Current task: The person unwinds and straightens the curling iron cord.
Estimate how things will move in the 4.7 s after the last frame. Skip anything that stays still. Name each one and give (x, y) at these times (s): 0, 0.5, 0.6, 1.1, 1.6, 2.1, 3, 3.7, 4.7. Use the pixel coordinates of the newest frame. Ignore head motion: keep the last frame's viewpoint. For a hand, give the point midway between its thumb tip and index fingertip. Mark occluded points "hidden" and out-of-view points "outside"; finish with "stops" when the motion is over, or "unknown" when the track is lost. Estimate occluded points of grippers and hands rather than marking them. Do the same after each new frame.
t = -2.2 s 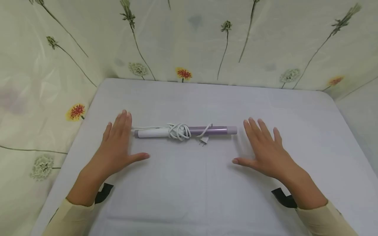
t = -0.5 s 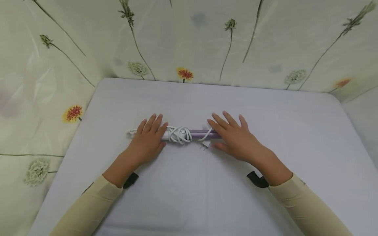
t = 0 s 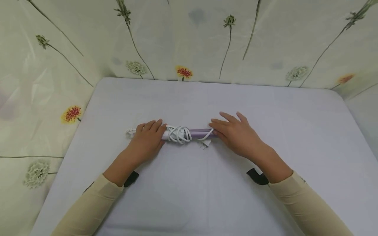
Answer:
purple and white curling iron with cord: (187, 134) (187, 134) (186, 134) (186, 125) (184, 117) (192, 129) (181, 128) (184, 130) (168, 110)
left hand: (172, 134) (172, 135) (172, 135) (170, 131) (166, 128) (170, 138) (161, 138) (162, 140) (152, 127)
right hand: (220, 129) (221, 130) (223, 130) (228, 127) (239, 135) (247, 130) (266, 133) (262, 132) (279, 154)

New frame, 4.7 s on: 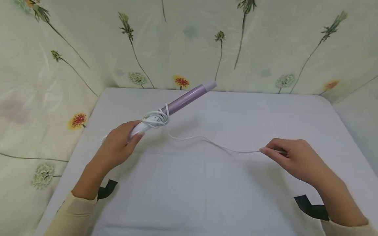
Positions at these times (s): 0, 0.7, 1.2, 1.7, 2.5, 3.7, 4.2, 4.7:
purple and white curling iron with cord: (165, 113) (180, 126) (195, 148) (196, 153) (170, 132) (144, 104) (140, 102) (149, 107)
left hand: (151, 130) (159, 140) (172, 153) (171, 156) (153, 144) (138, 127) (135, 126) (142, 127)
right hand: (268, 153) (265, 140) (240, 140) unknown

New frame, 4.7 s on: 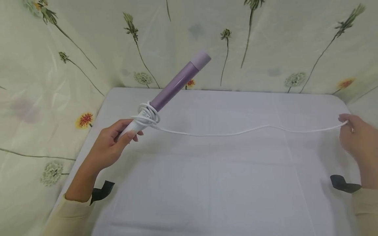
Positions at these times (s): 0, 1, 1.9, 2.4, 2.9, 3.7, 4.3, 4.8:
purple and white curling iron with cord: (154, 108) (165, 114) (184, 136) (177, 123) (182, 138) (167, 125) (156, 110) (155, 101)
left hand: (146, 128) (153, 133) (164, 149) (166, 143) (164, 155) (157, 145) (150, 136) (152, 131)
right hand: (345, 121) (277, 131) (186, 147) (181, 158) (215, 110) (255, 115) (219, 186) (215, 161)

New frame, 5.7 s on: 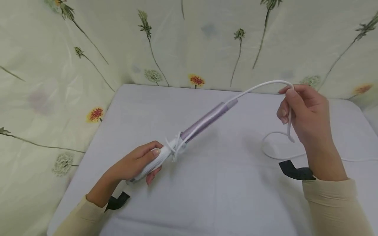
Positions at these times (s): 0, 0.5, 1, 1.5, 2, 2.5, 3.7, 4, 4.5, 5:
purple and white curling iron with cord: (183, 138) (128, 94) (122, 89) (146, 98) (189, 134) (192, 146) (177, 144) (179, 149) (183, 164) (162, 123)
left hand: (170, 152) (143, 119) (138, 118) (155, 128) (176, 160) (177, 169) (162, 167) (162, 171) (165, 176) (159, 146)
right hand: (285, 97) (243, 176) (215, 141) (182, 125) (179, 135) (226, 89) (206, 148) (190, 157) (220, 130) (220, 173)

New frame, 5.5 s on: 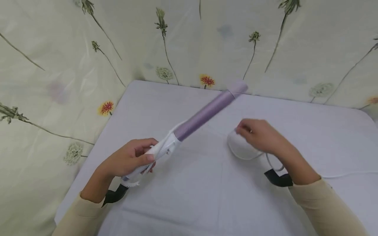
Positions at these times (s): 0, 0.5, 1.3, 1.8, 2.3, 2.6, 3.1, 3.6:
purple and white curling iron with cord: (179, 134) (155, 113) (74, 56) (25, 53) (137, 137) (179, 190) (200, 199) (207, 180)
left hand: (168, 154) (153, 133) (107, 89) (68, 79) (130, 139) (160, 178) (183, 190) (191, 178)
right hand: (241, 131) (269, 108) (179, 146) (173, 125) (194, 106) (206, 104) (180, 112) (191, 118)

